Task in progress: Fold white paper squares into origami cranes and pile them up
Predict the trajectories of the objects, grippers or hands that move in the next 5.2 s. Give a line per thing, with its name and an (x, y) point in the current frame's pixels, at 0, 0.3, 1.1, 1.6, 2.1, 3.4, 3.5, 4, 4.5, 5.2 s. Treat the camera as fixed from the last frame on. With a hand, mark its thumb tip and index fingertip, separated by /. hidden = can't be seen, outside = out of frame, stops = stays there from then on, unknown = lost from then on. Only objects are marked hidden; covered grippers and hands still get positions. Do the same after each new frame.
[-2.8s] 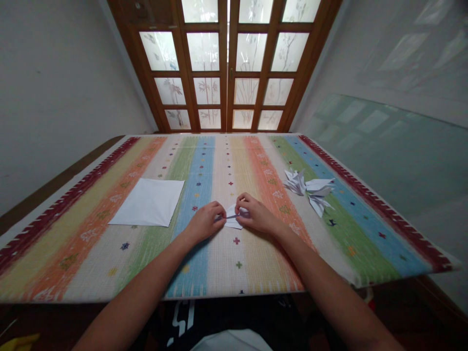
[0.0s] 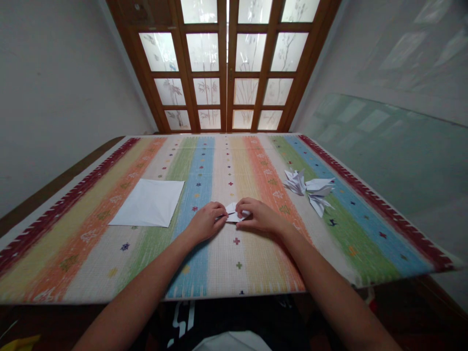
white origami crane: (233, 213) (233, 215) (232, 213) (232, 214) (233, 213) (236, 207) (235, 207) (235, 200) (233, 203) (232, 204)
left hand: (226, 218)/(228, 220) (225, 221)/(228, 221) (225, 218)/(228, 220) (224, 218)/(228, 216) (226, 218)/(231, 219) (234, 214)/(231, 216) (233, 212)/(229, 214) (230, 206)/(230, 208) stops
right hand: (237, 227)/(241, 221) (240, 228)/(240, 225) (239, 215)/(231, 210) (239, 216)/(231, 210) (239, 215)/(235, 216) (240, 210)/(247, 204) (238, 208)/(249, 211) (231, 208)/(237, 208) (233, 204)/(239, 202) (230, 207)/(230, 206)

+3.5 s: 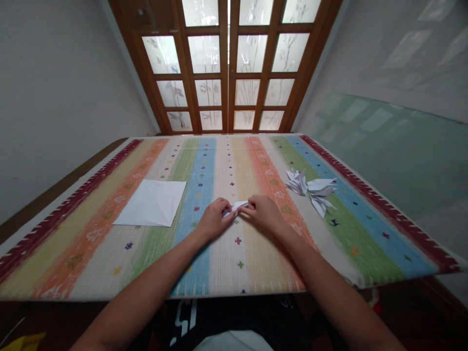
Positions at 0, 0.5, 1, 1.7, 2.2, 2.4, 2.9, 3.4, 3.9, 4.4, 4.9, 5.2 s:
left hand: (235, 212)/(231, 215) (232, 206)/(231, 208) (231, 204)/(231, 206) (235, 206)/(232, 207) (235, 207)/(230, 208) (231, 205)/(229, 206) (232, 205)/(230, 204) (231, 204)/(232, 206) (231, 203)/(232, 205) (232, 205)/(232, 209) (229, 204)/(223, 200) (230, 206)/(227, 205)
right hand: (240, 208)/(251, 212) (233, 208)/(239, 209) (235, 205)/(241, 202) (232, 207)/(232, 206) (233, 204)/(234, 209) (235, 202)/(235, 202) (235, 202)/(233, 204) (235, 203)/(232, 205) (236, 203)/(233, 205) (236, 206)/(235, 204) stops

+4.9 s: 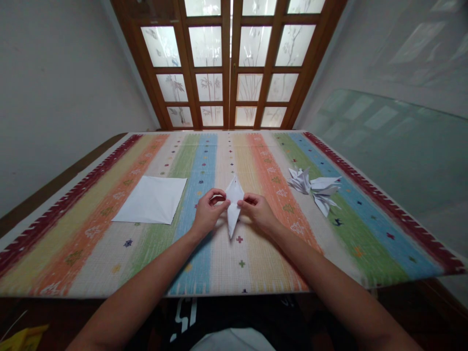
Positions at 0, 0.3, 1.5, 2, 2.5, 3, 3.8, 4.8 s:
white origami crane: (234, 204) (235, 203) (233, 203) (233, 205) (236, 205) (226, 196) (231, 193) (235, 202)
left hand: (230, 202)/(224, 197) (231, 204)/(228, 202) (227, 207)/(231, 197) (231, 202)/(229, 201) (232, 203)/(233, 204) (232, 200)/(228, 199) (231, 200)/(230, 201) (236, 210)/(231, 212)
right hand: (236, 202)/(241, 205) (236, 202)/(238, 204) (238, 206)/(232, 203) (237, 202)/(240, 194) (236, 203)/(241, 196) (233, 214)/(227, 199) (236, 205)/(236, 206) (234, 207)/(233, 205)

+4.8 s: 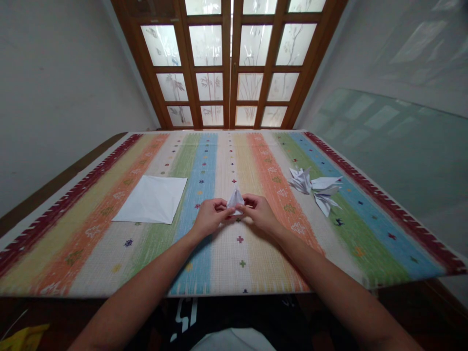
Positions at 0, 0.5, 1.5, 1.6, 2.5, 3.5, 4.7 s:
white origami crane: (235, 202) (236, 201) (236, 197) (236, 197) (236, 201) (229, 200) (235, 213)
left hand: (237, 210)/(232, 212) (235, 207)/(230, 208) (235, 204)/(234, 200) (233, 202)/(234, 200) (232, 205)/(233, 203) (233, 206)/(233, 201) (236, 214)/(238, 214)

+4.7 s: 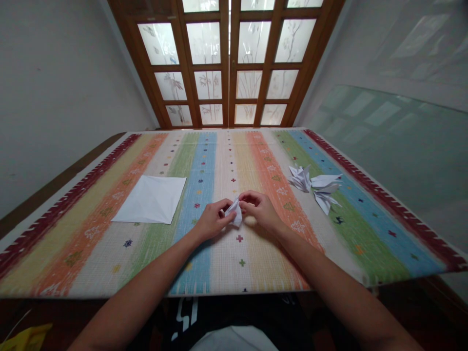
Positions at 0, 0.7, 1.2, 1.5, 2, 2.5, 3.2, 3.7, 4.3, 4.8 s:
white origami crane: (235, 213) (234, 208) (233, 208) (234, 209) (232, 207) (235, 204) (234, 202) (236, 202) (237, 205) (235, 201)
left hand: (236, 213)/(237, 213) (233, 211)/(234, 209) (239, 213)/(236, 207) (233, 205)/(232, 208) (224, 202)/(221, 192) (230, 203)/(227, 205) (230, 205)/(227, 199) (228, 206)/(230, 201) (233, 210)/(232, 203) (227, 199)/(226, 198)
right hand: (238, 204)/(238, 202) (238, 201)/(241, 200) (236, 201)/(239, 202) (237, 203)/(237, 202) (235, 205)/(238, 203) (239, 204)/(239, 197) (242, 201)/(243, 194) (245, 198)/(245, 193) (243, 201)/(241, 196) (247, 195)/(246, 191)

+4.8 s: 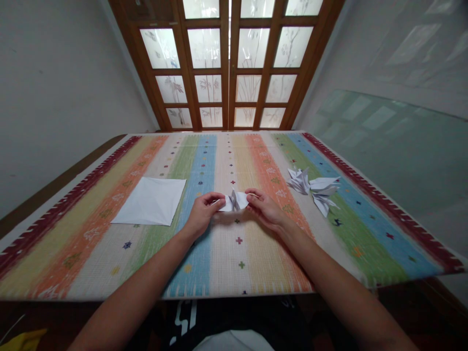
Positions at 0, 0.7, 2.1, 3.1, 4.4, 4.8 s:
white origami crane: (234, 203) (235, 204) (233, 208) (231, 202) (312, 176) (312, 181)
left hand: (227, 201)/(225, 200) (232, 211)/(227, 201) (226, 199)/(219, 196) (222, 194)/(215, 197) (202, 202)/(205, 192) (180, 197)/(185, 193)
right hand: (246, 197)/(245, 194) (240, 209)/(244, 199) (238, 205)/(237, 201) (242, 199)/(241, 195) (319, 180)/(315, 177) (327, 183)/(338, 166)

